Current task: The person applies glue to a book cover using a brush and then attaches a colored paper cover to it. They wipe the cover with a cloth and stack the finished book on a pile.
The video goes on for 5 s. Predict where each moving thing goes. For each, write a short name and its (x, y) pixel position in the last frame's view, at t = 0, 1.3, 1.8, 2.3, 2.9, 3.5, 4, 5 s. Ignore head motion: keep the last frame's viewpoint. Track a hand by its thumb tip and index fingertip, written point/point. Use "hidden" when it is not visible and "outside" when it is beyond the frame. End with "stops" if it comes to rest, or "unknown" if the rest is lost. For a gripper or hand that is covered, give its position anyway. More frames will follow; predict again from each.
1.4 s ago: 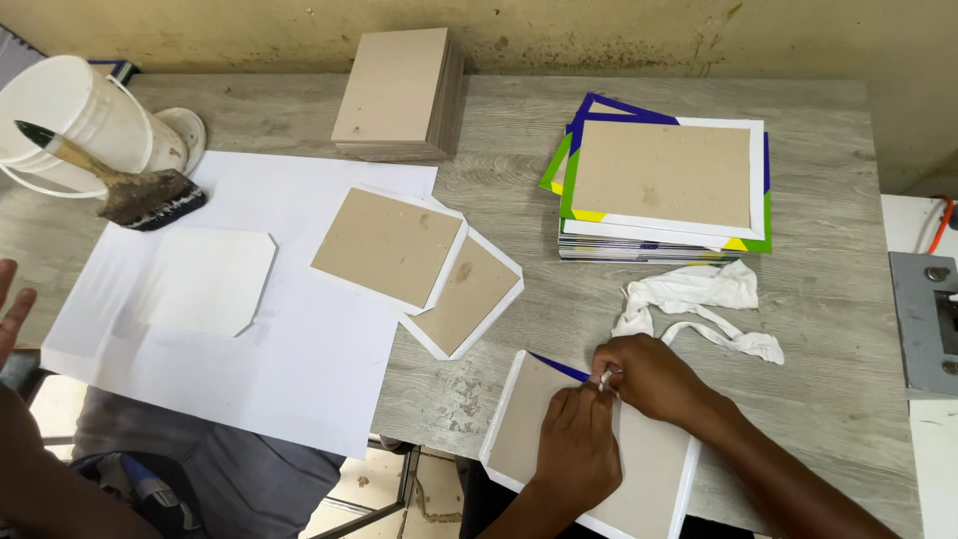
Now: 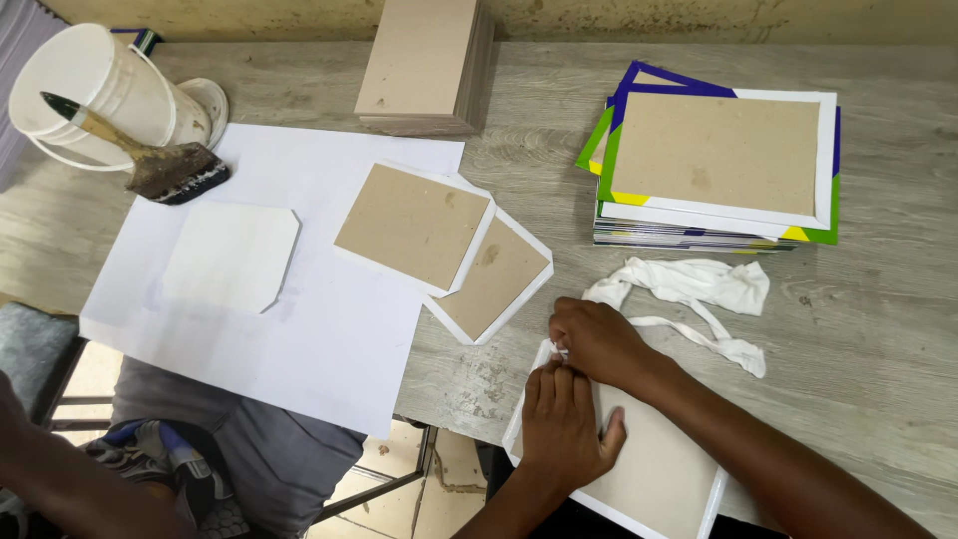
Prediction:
cardboard book cover with printed paper wrap: (621, 446) (652, 520) (660, 464) (637, 434) (635, 440) (634, 449) (628, 445) (634, 457)
white cloth rag: (686, 295) (836, 342) (836, 342) (836, 342) (788, 316) (715, 300) (723, 323) (766, 389)
left hand: (621, 411)/(586, 386) (582, 491)/(597, 496) (585, 427)/(586, 395) (610, 385)/(600, 337) (640, 421)/(659, 390) (650, 417)/(642, 378) (645, 422)/(614, 359) (592, 408)/(597, 398)
right hand: (574, 351)/(573, 353) (678, 488)/(680, 452) (697, 430)/(691, 399) (678, 416)/(694, 378) (714, 378)/(711, 363) (658, 376)/(652, 382) (713, 417)/(710, 428) (742, 461)/(767, 448)

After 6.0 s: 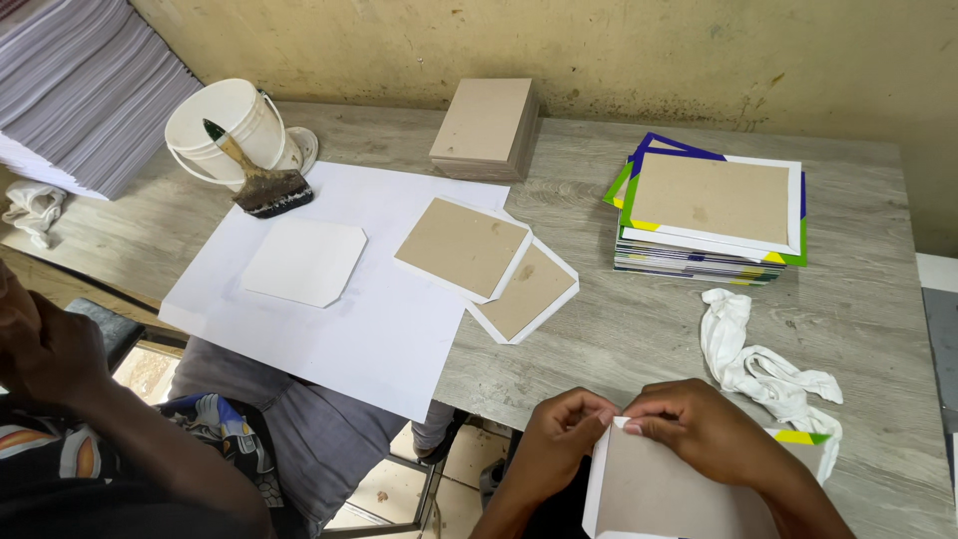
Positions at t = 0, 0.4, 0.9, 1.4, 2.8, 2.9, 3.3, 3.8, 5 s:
cardboard book cover with printed paper wrap: (696, 491) (713, 500) (708, 509) (669, 456) (583, 506) (584, 502) (592, 471) (609, 432) (607, 431)
left hand: (607, 413)/(615, 416) (620, 421)/(624, 412) (637, 423)/(633, 444) (557, 421)/(609, 410) (621, 435)/(640, 445) (634, 421)/(632, 446) (617, 397)/(614, 424) (562, 354)/(549, 387) (571, 341)/(550, 366)
right hand: (624, 422)/(619, 435) (635, 418)/(628, 436) (642, 429)/(666, 456) (732, 370)/(722, 392) (644, 455)/(636, 431) (639, 459)/(630, 429) (632, 425)/(625, 407) (718, 388)/(690, 403) (678, 379)/(669, 381)

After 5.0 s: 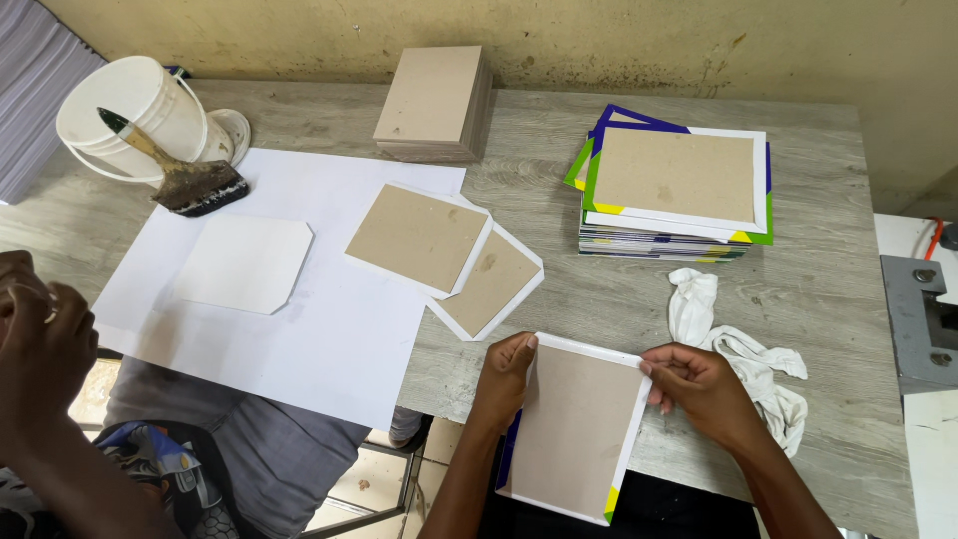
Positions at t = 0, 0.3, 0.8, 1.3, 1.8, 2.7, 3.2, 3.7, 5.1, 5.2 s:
cardboard book cover with printed paper wrap: (576, 427) (575, 427) (576, 427) (581, 427) (585, 429) (592, 430) (595, 415) (599, 404) (558, 412) (552, 407)
white cloth rag: (733, 352) (733, 352) (733, 352) (733, 352) (733, 352) (733, 352) (733, 352) (733, 352) (578, 286) (602, 309)
left hand: (535, 336)/(514, 365) (533, 336)/(513, 365) (531, 337)/(514, 367) (530, 337)/(515, 370) (530, 340)/(517, 374) (536, 341)/(548, 348) (569, 349)/(555, 316) (593, 357)/(601, 316) (559, 381)/(582, 369) (559, 380)/(582, 370)
right hand: (645, 367)/(636, 369) (648, 360)/(637, 368) (655, 358)/(638, 369) (656, 351)/(645, 367) (653, 350)/(649, 367) (652, 351)/(643, 347) (648, 349)/(648, 331) (610, 369)/(628, 335) (573, 333)/(584, 338) (616, 369)/(622, 377)

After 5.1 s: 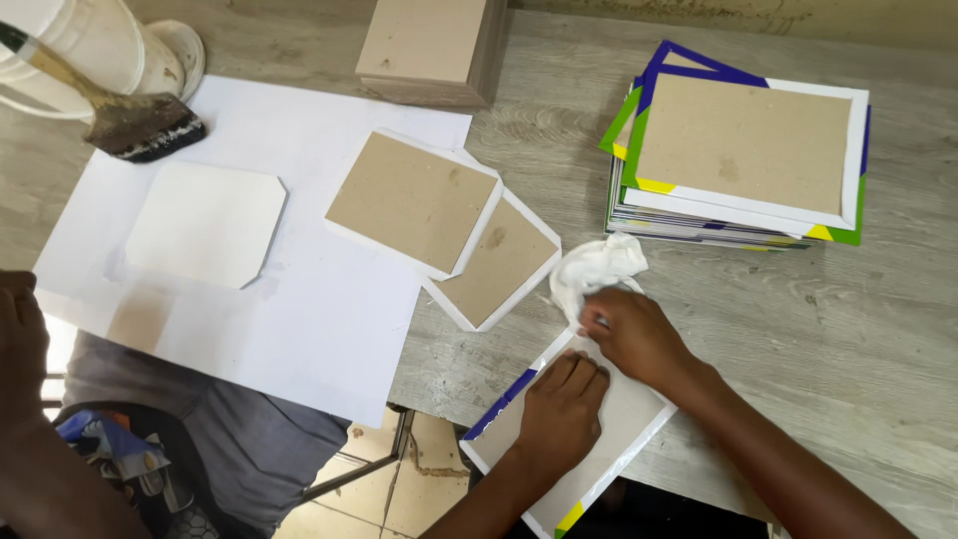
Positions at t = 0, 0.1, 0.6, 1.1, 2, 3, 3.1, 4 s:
cardboard book cover with printed paper wrap: (572, 427) (565, 420) (573, 429) outside outside (623, 524) outside outside
white cloth rag: (599, 273) (626, 300) (792, 365) (805, 337) stops
left hand: (574, 390)/(602, 379) (575, 389)/(602, 380) (501, 457)/(491, 438) (567, 510)/(560, 517) (626, 501)/(610, 520) (549, 503)/(576, 491) (570, 513)/(590, 511) outside
right hand: (590, 327)/(603, 336) (637, 371)/(645, 382) (923, 403)/(895, 394) (569, 493)/(566, 489) (625, 499)/(611, 508) (748, 453)/(700, 458) (767, 492)/(682, 435) (654, 531)/(659, 538)

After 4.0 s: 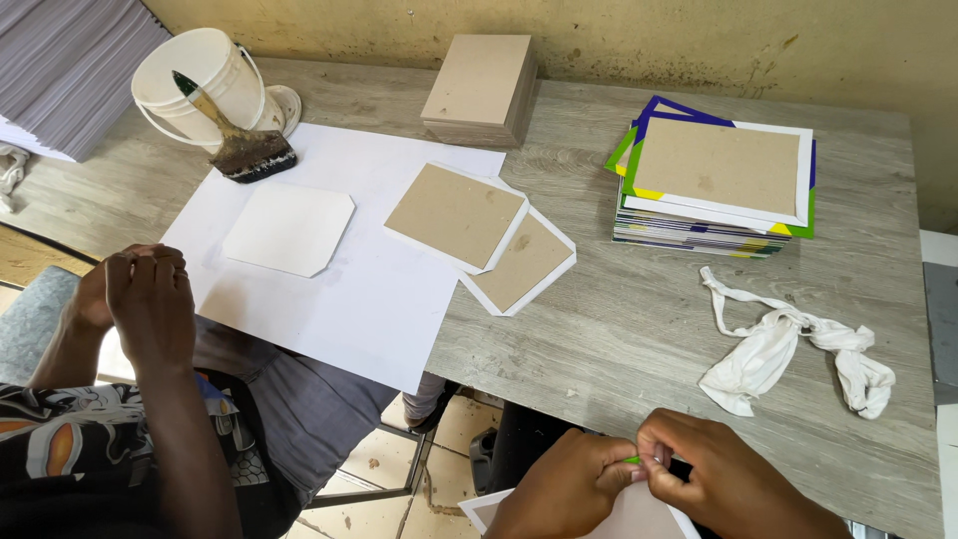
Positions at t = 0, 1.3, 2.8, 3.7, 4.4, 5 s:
cardboard book cover with printed paper wrap: (599, 517) (632, 500) (612, 383) stops
white cloth rag: (790, 341) (790, 341) (790, 341) (751, 351) (727, 346) (835, 392)
left hand: (643, 469)/(643, 478) (586, 430)/(578, 455) (643, 369)/(667, 340) (613, 367)/(629, 348) (608, 363)/(632, 349) (534, 375)/(553, 351)
right hand: (652, 468)/(655, 471) (696, 457)/(674, 465) (714, 375)/(703, 347) (605, 326)/(611, 320) (599, 315)/(617, 317) (758, 417)/(750, 398)

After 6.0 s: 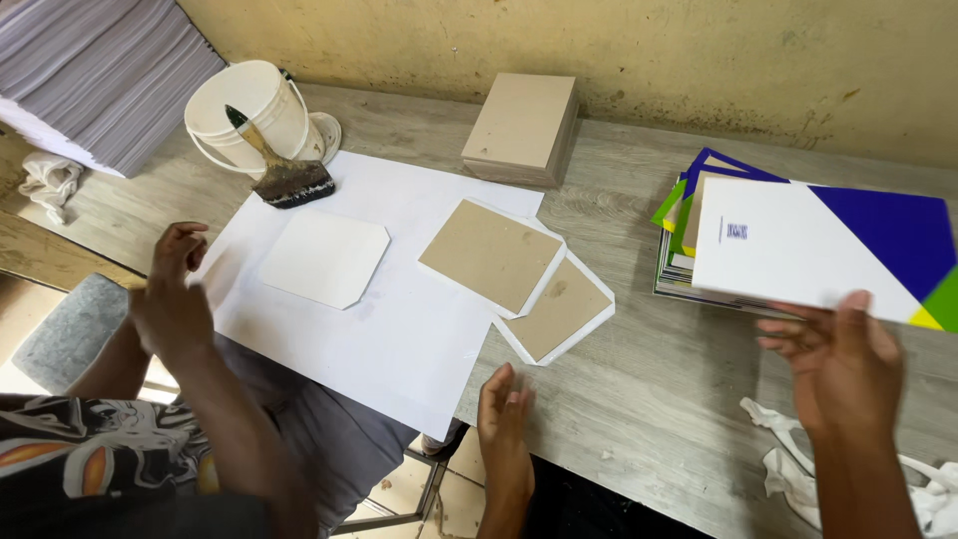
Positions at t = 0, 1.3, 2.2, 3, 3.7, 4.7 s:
cardboard book cover with printed paper wrap: (831, 255) (788, 235) stops
white cloth rag: (838, 476) (838, 476) (838, 476) (838, 476) (835, 416) (829, 416)
cardboard book cover with white paper flaps: (555, 307) (607, 332) (663, 513) (663, 471) (666, 468) (668, 462)
left hand: (514, 395)/(511, 370) (582, 373)/(578, 349) (612, 430)/(642, 439) (713, 458)/(747, 419) (698, 462)/(718, 438) (702, 448)/(671, 395)
right hand: (838, 306)/(803, 323) (813, 512)/(794, 500) (723, 516)/(722, 471) (735, 472)/(746, 437) (747, 439)/(743, 449) (719, 426)/(713, 435)

